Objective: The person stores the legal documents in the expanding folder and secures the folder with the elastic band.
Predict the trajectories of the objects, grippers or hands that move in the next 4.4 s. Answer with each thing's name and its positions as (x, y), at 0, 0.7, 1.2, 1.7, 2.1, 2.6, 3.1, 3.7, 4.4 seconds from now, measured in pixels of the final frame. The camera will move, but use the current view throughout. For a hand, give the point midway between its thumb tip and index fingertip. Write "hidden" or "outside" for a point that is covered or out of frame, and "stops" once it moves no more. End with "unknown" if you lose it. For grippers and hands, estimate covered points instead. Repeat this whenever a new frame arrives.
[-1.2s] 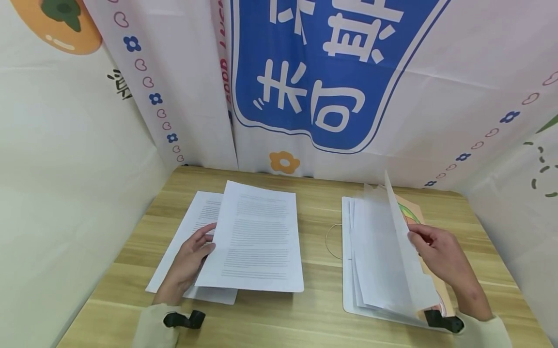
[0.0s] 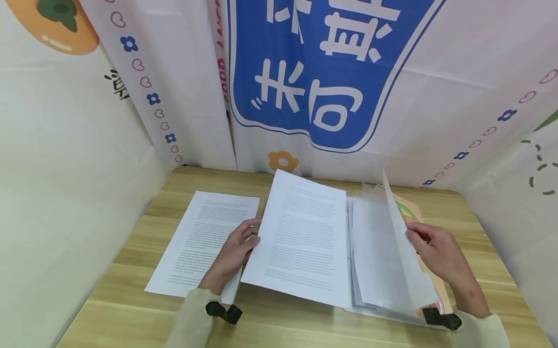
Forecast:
printed white paper sheet: (302, 238) (317, 241) (329, 237) (344, 237) (341, 233) (350, 235) (359, 239) (368, 243) (374, 245)
left hand: (254, 228) (269, 227) (282, 224) (295, 226) (294, 221) (301, 223) (312, 231) (330, 237) (340, 239)

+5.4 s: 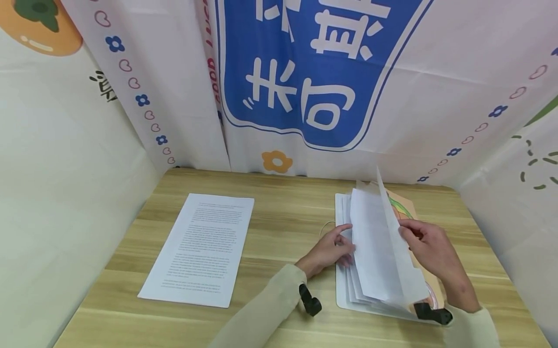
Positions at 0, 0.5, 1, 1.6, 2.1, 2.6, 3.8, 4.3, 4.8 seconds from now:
printed white paper sheet: (201, 246) (201, 246) (201, 246) (201, 246) (201, 246) (205, 246) (207, 245) (214, 249) (227, 236)
left hand: (346, 236) (337, 238) (284, 233) (180, 251) (166, 264) (165, 270) (165, 263) (165, 263) (175, 253)

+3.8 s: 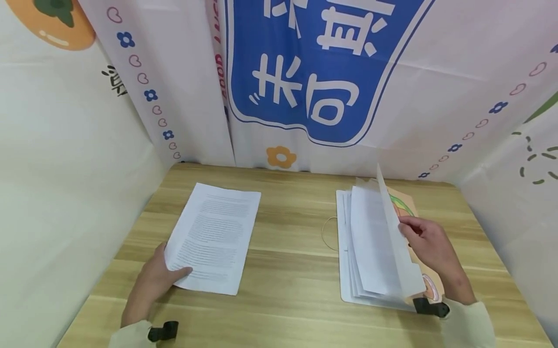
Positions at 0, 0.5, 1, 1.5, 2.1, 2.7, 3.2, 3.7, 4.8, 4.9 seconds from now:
printed white paper sheet: (214, 236) (221, 239) (234, 227) (255, 220) (289, 218) (311, 222) (329, 232) (336, 230) (354, 233) (357, 234)
left hand: (173, 254) (173, 254) (183, 244) (208, 243) (241, 243) (261, 243) (279, 247) (287, 245) (316, 247) (320, 247)
right hand: (390, 221) (390, 221) (389, 221) (388, 222) (385, 221) (381, 224) (380, 224) (379, 224) (374, 224) (374, 225)

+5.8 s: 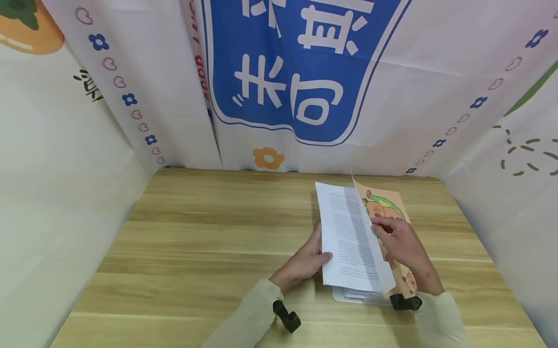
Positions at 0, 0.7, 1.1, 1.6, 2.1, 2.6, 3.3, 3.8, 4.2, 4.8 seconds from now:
printed white paper sheet: (350, 237) (360, 237) (363, 239) (357, 239) hidden hidden hidden hidden hidden hidden
peach cartoon expanding folder: (388, 246) (387, 245) (387, 246) (383, 246) (382, 246) (381, 244) (378, 243) stops
left hand: (321, 232) (341, 234) (350, 237) (344, 240) (338, 247) (318, 238) (306, 237) (306, 238) (307, 234) (308, 226)
right hand: (362, 223) (362, 223) (361, 224) (353, 228) (337, 236) (334, 241) (352, 234) stops

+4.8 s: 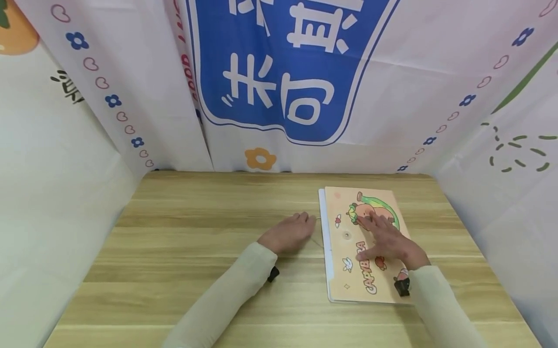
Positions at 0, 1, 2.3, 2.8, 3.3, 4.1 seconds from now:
thin elastic band loop: (315, 234) (330, 233) (347, 232) stops
left hand: (302, 227) (323, 230) (341, 235) stops

